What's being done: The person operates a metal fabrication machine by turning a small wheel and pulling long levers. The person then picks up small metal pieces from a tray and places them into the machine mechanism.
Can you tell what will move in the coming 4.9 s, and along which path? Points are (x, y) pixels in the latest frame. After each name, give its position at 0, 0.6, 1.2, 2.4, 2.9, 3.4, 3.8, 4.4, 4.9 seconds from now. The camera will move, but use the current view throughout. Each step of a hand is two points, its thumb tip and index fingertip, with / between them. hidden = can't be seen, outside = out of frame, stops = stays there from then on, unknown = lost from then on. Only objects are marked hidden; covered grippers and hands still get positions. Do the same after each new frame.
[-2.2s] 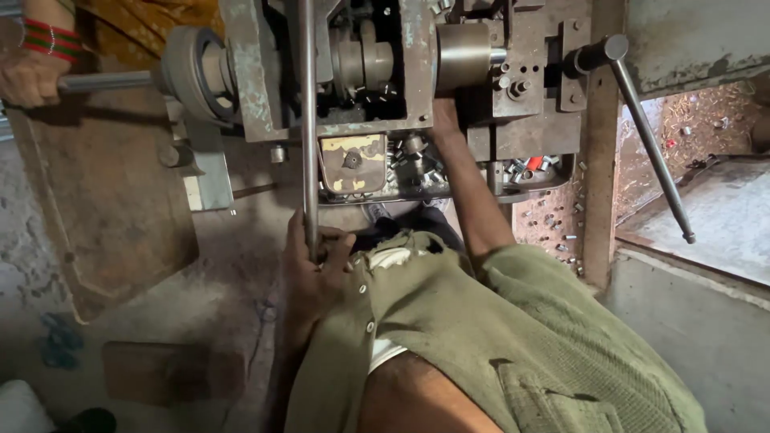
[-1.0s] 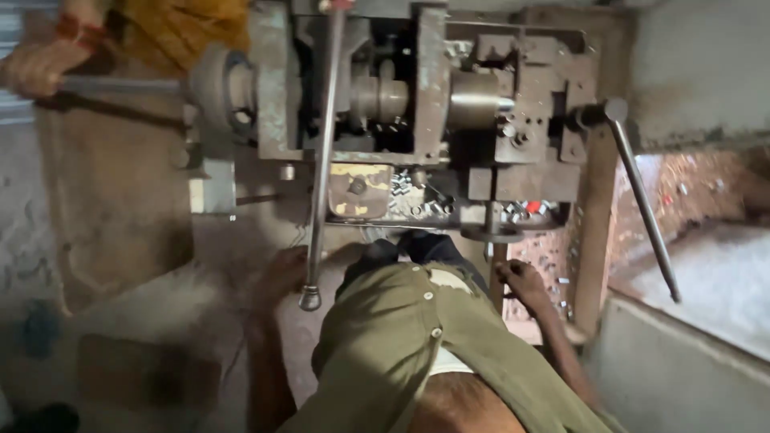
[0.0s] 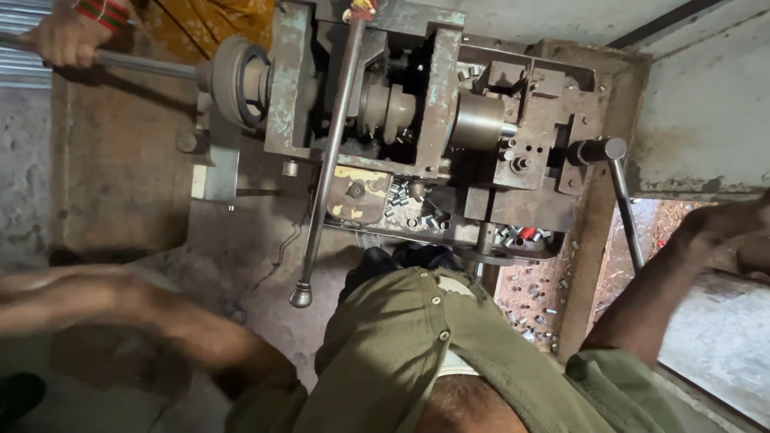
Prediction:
long steel lever with red cloth tie: (330, 154) (330, 154) (302, 159) (318, 144) (299, 153) (309, 157) (279, 152) (245, 141) (246, 138)
small metal handwheel: (484, 256) (484, 256) (484, 256) (496, 248) (498, 247) (489, 251) (486, 249) (489, 250) (480, 260)
right hand: (722, 183)/(729, 191) (497, 300)/(512, 287) (454, 283)/(453, 267) (460, 276)/(450, 258) (465, 276)/(454, 257) (462, 278)/(451, 261) (465, 275)/(450, 263) (449, 278)/(434, 273) (469, 287)/(465, 289)

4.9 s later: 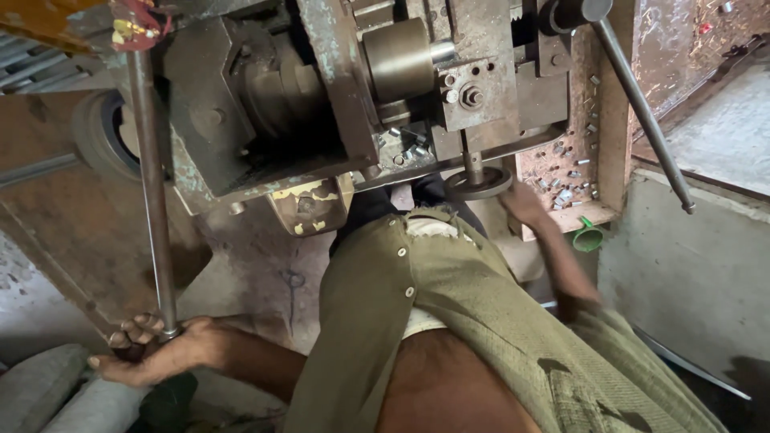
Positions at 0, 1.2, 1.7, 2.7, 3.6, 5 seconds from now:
right hand: (485, 186)/(483, 186) (528, 174)/(493, 198) (532, 170)/(505, 201) (479, 189)/(473, 184) (457, 202)/(452, 199) (519, 173)/(495, 203)

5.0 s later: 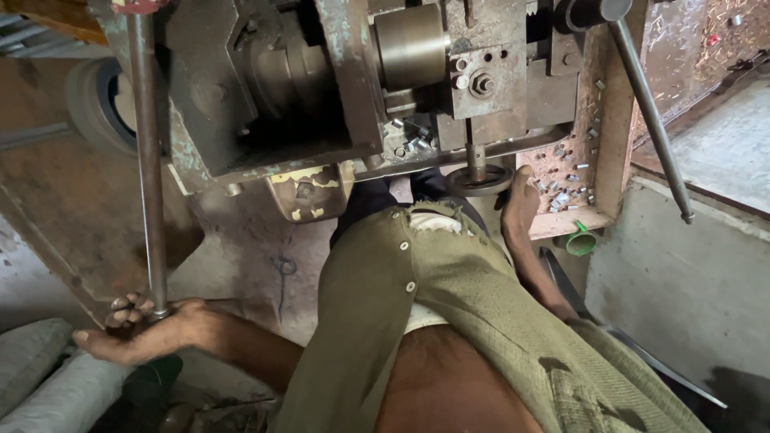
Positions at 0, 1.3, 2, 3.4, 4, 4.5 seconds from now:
left hand: (78, 342)/(109, 323) (75, 338)/(82, 319) (75, 333)/(87, 313) (107, 347)/(95, 317) (76, 340)/(107, 322) (79, 340)/(97, 318)
right hand: (528, 172)/(501, 202) (487, 195)/(478, 195) (530, 170)/(511, 202) (472, 186)/(470, 173) (458, 186)/(456, 192) (530, 167)/(505, 195)

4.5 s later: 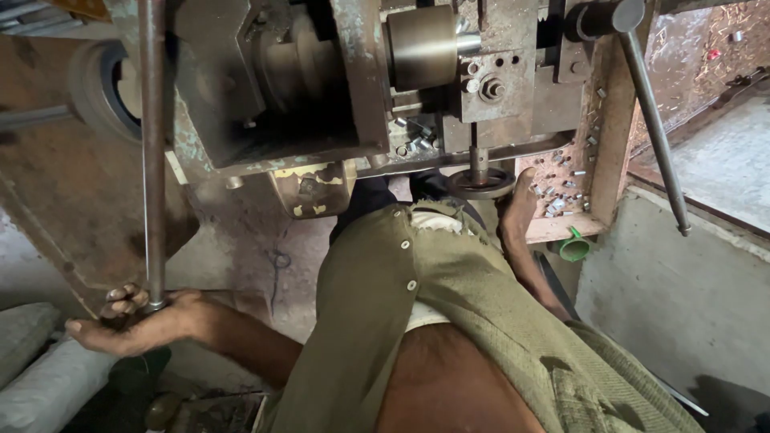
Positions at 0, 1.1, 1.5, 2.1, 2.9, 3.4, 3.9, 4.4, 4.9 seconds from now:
left hand: (73, 332)/(92, 310) (105, 341)/(91, 314) (67, 330)/(91, 309) (71, 327)/(87, 308) (74, 327)/(89, 308) (88, 330)/(73, 303) (71, 330)/(87, 310) (66, 331)/(105, 316) (70, 328)/(88, 308)
right hand: (533, 172)/(506, 198) (447, 190)/(453, 188) (466, 200)/(459, 196) (523, 177)/(494, 194) (511, 177)/(493, 202) (488, 209)/(476, 210) (460, 201)/(467, 173) (494, 189)/(476, 196) (534, 172)/(505, 196)

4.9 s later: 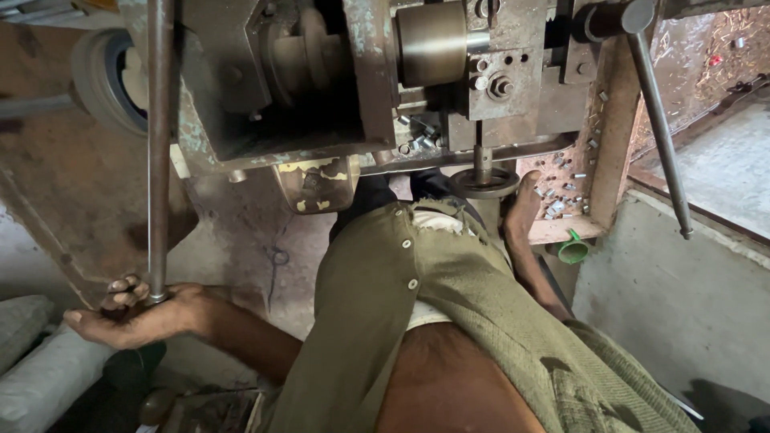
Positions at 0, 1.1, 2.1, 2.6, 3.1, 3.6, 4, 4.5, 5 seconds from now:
left hand: (69, 322)/(87, 303) (104, 331)/(78, 299) (75, 321)/(66, 305) (72, 322)/(80, 300) (75, 322)/(68, 300) (120, 316)/(77, 335) (70, 316)/(80, 298) (72, 322)/(75, 303) (73, 321)/(77, 303)
right hand: (537, 174)/(507, 197) (465, 182)/(466, 182) (532, 177)/(498, 180) (538, 173)/(504, 191) (446, 190)/(450, 182) (464, 188)/(461, 185) (475, 193)/(466, 187) (521, 182)/(493, 182) (540, 175)/(506, 194)

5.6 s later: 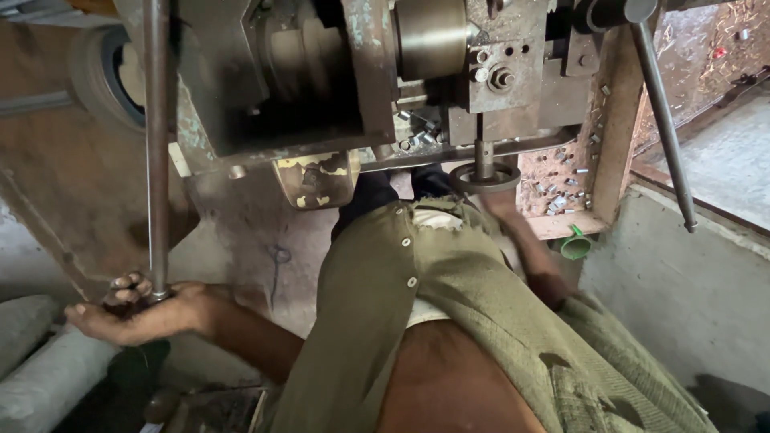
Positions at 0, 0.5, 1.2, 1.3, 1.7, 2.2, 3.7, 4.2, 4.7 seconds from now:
long steel lever with red cloth tie: (156, 126) (171, 132) (151, 135) (155, 132) (155, 132) (167, 134) (152, 131) (150, 128) (156, 130)
left hand: (76, 318)/(64, 302) (128, 310)/(100, 305) (78, 326)/(61, 311) (79, 322)/(64, 308) (82, 318)/(62, 307) (91, 322)/(97, 300) (70, 319)/(73, 300) (79, 308)/(56, 296) (139, 295)/(85, 300)
right hand: (465, 184)/(472, 186) (478, 188)/(473, 178) (485, 185)/(470, 192) (515, 176)/(489, 182) (541, 168)/(510, 191) (516, 179)/(492, 198) (468, 197)/(465, 202) (538, 169)/(506, 192) (540, 168)/(506, 184)

